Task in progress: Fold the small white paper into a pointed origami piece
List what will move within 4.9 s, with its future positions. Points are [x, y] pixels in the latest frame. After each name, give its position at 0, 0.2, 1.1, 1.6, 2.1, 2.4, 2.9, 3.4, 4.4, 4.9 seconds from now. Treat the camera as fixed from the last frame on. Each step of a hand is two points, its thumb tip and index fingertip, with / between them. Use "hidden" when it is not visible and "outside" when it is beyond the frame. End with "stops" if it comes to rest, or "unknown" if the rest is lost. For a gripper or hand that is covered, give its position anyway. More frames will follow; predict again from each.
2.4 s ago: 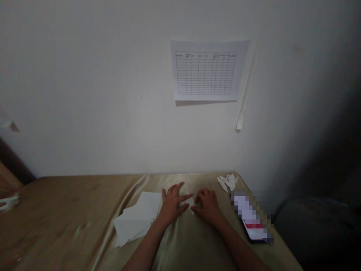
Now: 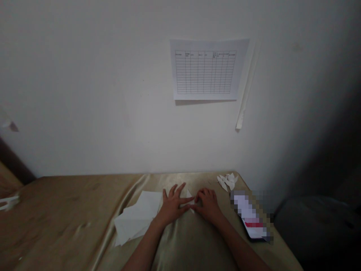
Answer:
left hand: [189, 207]/[193, 196] [191, 208]/[194, 198] [187, 198]/[190, 189] [186, 199]/[189, 186] [187, 202]/[188, 196] [187, 202]/[188, 196] [190, 209]/[188, 195] [194, 216]/[189, 194] [186, 203]/[188, 195] [186, 200]/[187, 195]
right hand: [192, 206]/[196, 202] [192, 207]/[196, 202] [193, 207]/[196, 202] [193, 209]/[195, 200] [194, 199]/[193, 198] [194, 200]/[193, 199] [195, 208]/[193, 200] [196, 213]/[194, 201] [195, 209]/[195, 200] [194, 210]/[194, 203]

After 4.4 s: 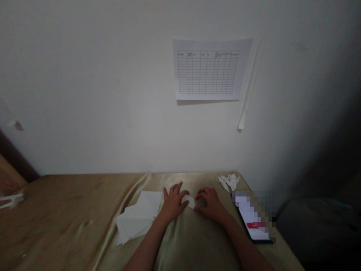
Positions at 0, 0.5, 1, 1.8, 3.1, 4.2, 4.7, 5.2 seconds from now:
left hand: [187, 203]/[189, 194] [187, 200]/[188, 195] [187, 195]/[188, 190] [188, 201]/[189, 195] [190, 206]/[193, 200] [189, 208]/[191, 201] [189, 208]/[191, 201] [190, 214]/[191, 200]
right hand: [196, 209]/[196, 200] [195, 210]/[195, 203] [203, 196]/[202, 196] [197, 204]/[193, 203] [198, 205]/[194, 200] [198, 205]/[193, 199] [197, 204]/[193, 200] [200, 205]/[195, 205]

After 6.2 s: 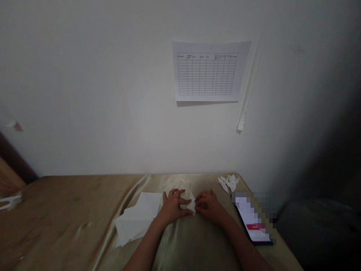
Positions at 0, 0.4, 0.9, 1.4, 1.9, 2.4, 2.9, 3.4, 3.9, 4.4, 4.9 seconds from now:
left hand: [192, 216]/[191, 202] [191, 211]/[191, 203] [191, 209]/[191, 203] [190, 205]/[190, 201] [190, 200]/[190, 200] [190, 201]/[191, 200] [189, 203]/[190, 198] [190, 202]/[190, 198] [189, 203]/[190, 198] [189, 203]/[190, 199] [189, 208]/[190, 199]
right hand: [197, 208]/[195, 209] [198, 202]/[196, 203] [198, 205]/[194, 202] [196, 202]/[195, 203] [195, 199]/[196, 200] [196, 200]/[196, 199] [197, 202]/[196, 198] [195, 201]/[196, 198] [197, 202]/[196, 198] [199, 205]/[196, 200] [198, 204]/[196, 201]

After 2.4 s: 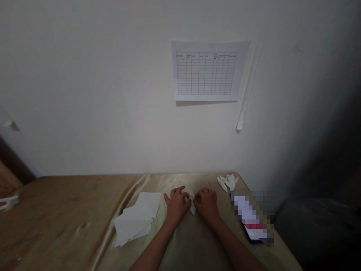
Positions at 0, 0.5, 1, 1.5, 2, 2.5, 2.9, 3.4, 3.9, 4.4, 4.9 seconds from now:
left hand: [189, 200]/[190, 199] [188, 203]/[190, 198] [189, 201]/[190, 197] [188, 203]/[190, 197] [188, 203]/[189, 198] [189, 207]/[189, 199] [190, 207]/[189, 198] [193, 213]/[190, 197] [193, 213]/[189, 197] [190, 201]/[189, 197] [189, 197]/[190, 195]

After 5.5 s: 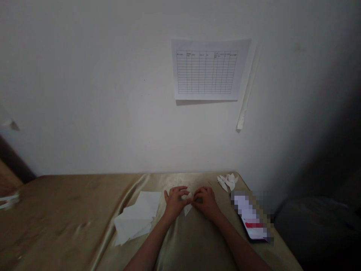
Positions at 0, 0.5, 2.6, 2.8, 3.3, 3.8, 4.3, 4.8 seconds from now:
left hand: [190, 197]/[190, 195] [188, 196]/[189, 196] [185, 204]/[187, 201] [186, 203]/[187, 202] [187, 203]/[187, 204] [187, 204]/[186, 200] [186, 201]/[186, 198] [187, 203]/[190, 201]

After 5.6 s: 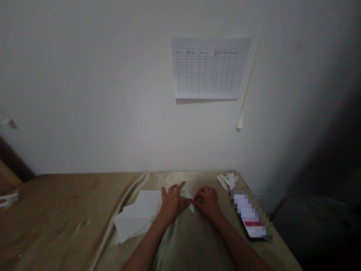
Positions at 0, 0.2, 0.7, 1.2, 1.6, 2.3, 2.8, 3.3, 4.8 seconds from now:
left hand: [189, 205]/[191, 201] [189, 204]/[193, 200] [188, 204]/[192, 197] [188, 204]/[192, 194] [187, 204]/[192, 194] [188, 204]/[192, 192] [188, 205]/[191, 190] [188, 204]/[188, 186] [186, 199]/[189, 190]

